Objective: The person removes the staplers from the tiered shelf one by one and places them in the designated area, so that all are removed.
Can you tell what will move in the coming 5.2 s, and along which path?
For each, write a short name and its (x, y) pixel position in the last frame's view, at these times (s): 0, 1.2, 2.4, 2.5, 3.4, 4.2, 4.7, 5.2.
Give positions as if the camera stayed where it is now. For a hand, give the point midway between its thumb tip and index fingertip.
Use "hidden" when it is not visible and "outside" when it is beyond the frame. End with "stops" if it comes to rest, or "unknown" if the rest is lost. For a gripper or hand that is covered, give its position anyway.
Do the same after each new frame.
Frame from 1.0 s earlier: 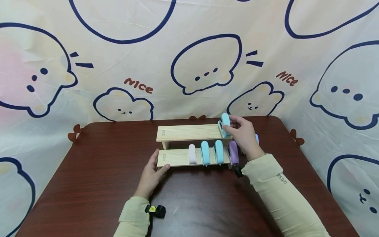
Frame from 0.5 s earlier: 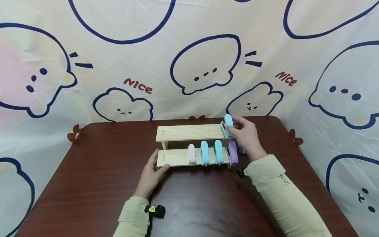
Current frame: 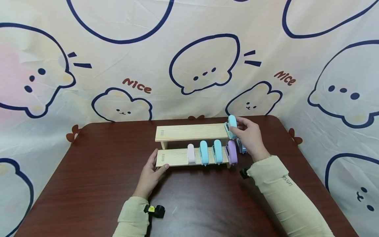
light teal stapler: (232, 127) (241, 129) (253, 135) (254, 135) (261, 137) (264, 139) (264, 141) (264, 142)
right hand: (228, 122) (239, 124) (250, 129) (252, 130) (258, 132) (262, 134) (261, 136) (261, 138)

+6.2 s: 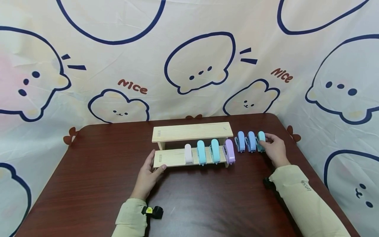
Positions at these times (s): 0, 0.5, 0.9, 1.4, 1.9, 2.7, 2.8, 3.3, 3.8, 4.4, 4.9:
right hand: (258, 137) (258, 138) (258, 138) (262, 135) (265, 136) (255, 135) (252, 135) (240, 135) (231, 141) (225, 144) (224, 144)

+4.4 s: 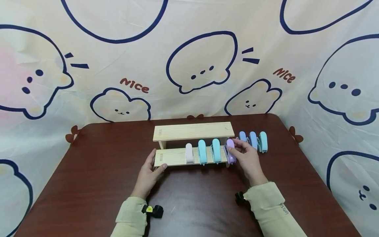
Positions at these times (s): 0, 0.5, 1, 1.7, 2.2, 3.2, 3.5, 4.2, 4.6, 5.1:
purple stapler: (231, 151) (231, 151) (232, 151) (241, 151) (245, 152) (246, 159) stops
right hand: (226, 144) (225, 144) (228, 144) (236, 144) (240, 145) (241, 152) (241, 154) (241, 152) (244, 147) (245, 142)

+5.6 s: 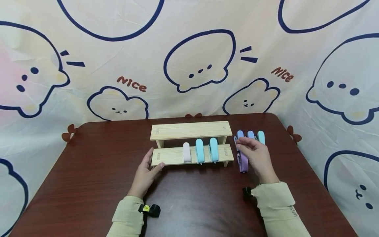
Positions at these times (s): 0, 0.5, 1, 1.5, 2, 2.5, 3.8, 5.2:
light teal stapler: (214, 150) (214, 150) (214, 150) (214, 150) (213, 150) (213, 150) (220, 150) (237, 150)
right hand: (234, 142) (223, 143) (215, 144) (210, 142) (208, 142) (207, 143) (215, 142) (233, 142)

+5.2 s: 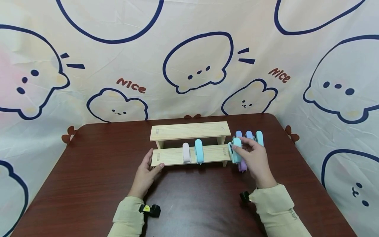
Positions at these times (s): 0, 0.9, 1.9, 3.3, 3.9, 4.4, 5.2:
light teal stapler: (236, 150) (248, 151) (253, 153) (254, 155) (255, 156) stops
right hand: (231, 142) (244, 142) (251, 144) (251, 146) (252, 147) stops

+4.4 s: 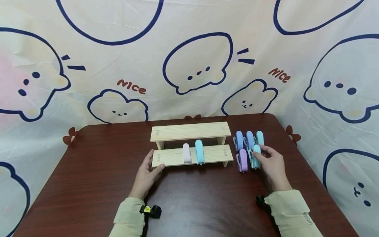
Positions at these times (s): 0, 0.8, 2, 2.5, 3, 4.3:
right hand: (252, 148) (252, 150) (252, 150) (257, 145) (253, 142) (228, 141)

